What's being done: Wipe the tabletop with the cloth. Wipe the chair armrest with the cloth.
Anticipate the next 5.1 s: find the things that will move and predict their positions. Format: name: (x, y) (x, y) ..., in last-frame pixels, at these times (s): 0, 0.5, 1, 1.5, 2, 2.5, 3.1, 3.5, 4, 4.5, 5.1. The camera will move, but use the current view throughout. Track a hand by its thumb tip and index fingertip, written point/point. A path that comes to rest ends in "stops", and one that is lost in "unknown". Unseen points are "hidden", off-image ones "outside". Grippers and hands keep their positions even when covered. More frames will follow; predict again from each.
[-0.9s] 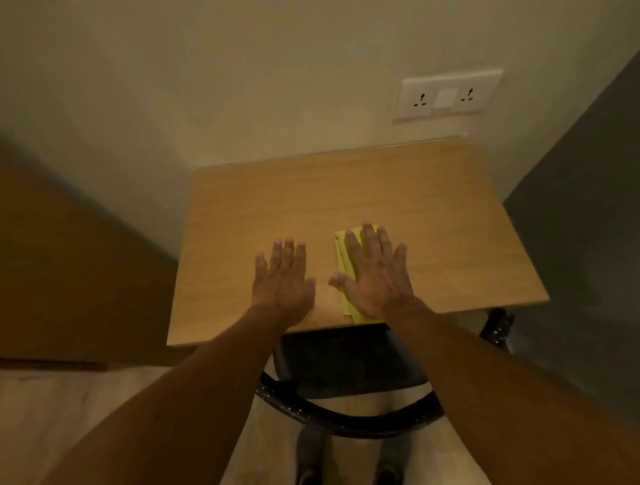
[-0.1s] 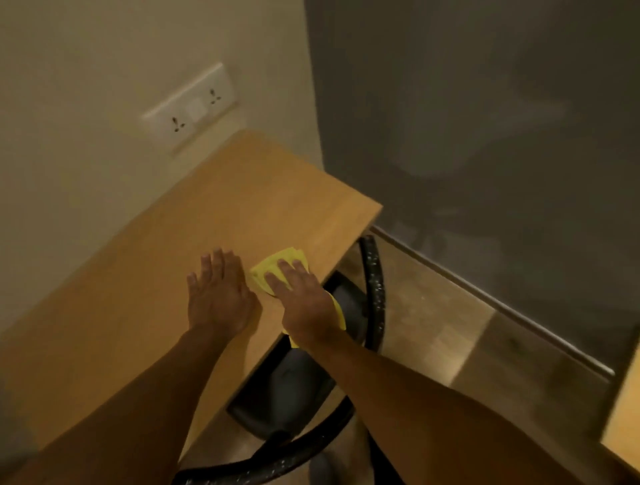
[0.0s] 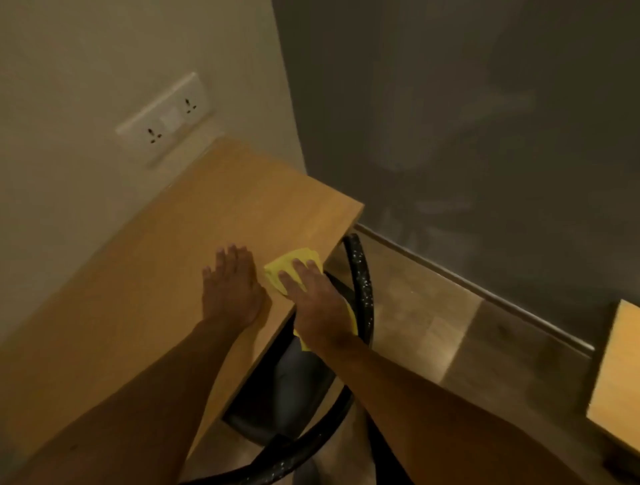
yellow cloth: (309, 297) (359, 329) (357, 285) (355, 277) (357, 276) (357, 277) (360, 303) (358, 346) (334, 406) (288, 463) (245, 484)
left hand: (255, 278)/(240, 248) (302, 264)/(291, 238) (300, 262)/(290, 238) (300, 261)/(291, 241) (299, 261)/(290, 237) (298, 261)/(290, 237) (296, 270)/(287, 244) (276, 318)/(273, 284) (243, 357)/(244, 319) (201, 392)/(202, 353) (199, 394)/(200, 354)
right hand: (307, 308)/(289, 275) (340, 336)/(351, 302) (345, 286)/(359, 253) (343, 279)/(359, 244) (348, 281)/(357, 245) (344, 279)/(357, 244) (346, 303)/(360, 268) (342, 347)/(358, 313) (317, 403)/(335, 371) (271, 468)/(286, 425) outside/(244, 451)

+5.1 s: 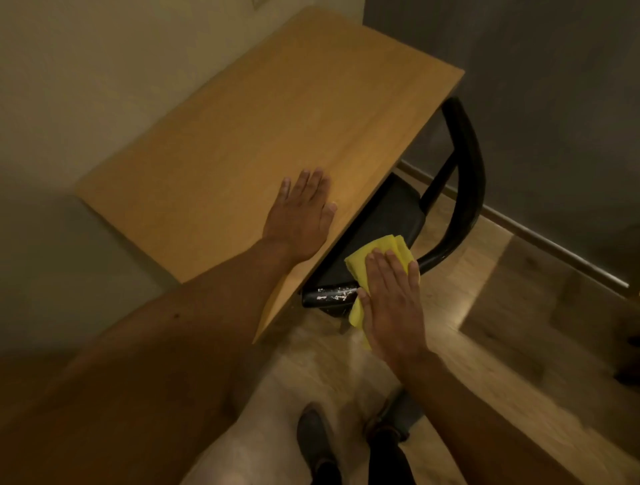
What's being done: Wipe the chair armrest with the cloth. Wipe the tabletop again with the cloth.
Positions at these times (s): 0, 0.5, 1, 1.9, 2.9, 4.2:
yellow cloth: (380, 280) (351, 287) (342, 289) (344, 284) (471, 195) (438, 102)
left hand: (331, 203)/(323, 177) (331, 203)/(322, 176) (331, 203)/(323, 176) (332, 202)/(325, 176) (401, 139)/(387, 116) (364, 153)/(342, 139)
right hand: (364, 287)/(374, 257) (330, 302)/(346, 266) (318, 299)/(338, 265) (316, 294)/(337, 260) (459, 196)/(475, 162) (441, 96)/(438, 71)

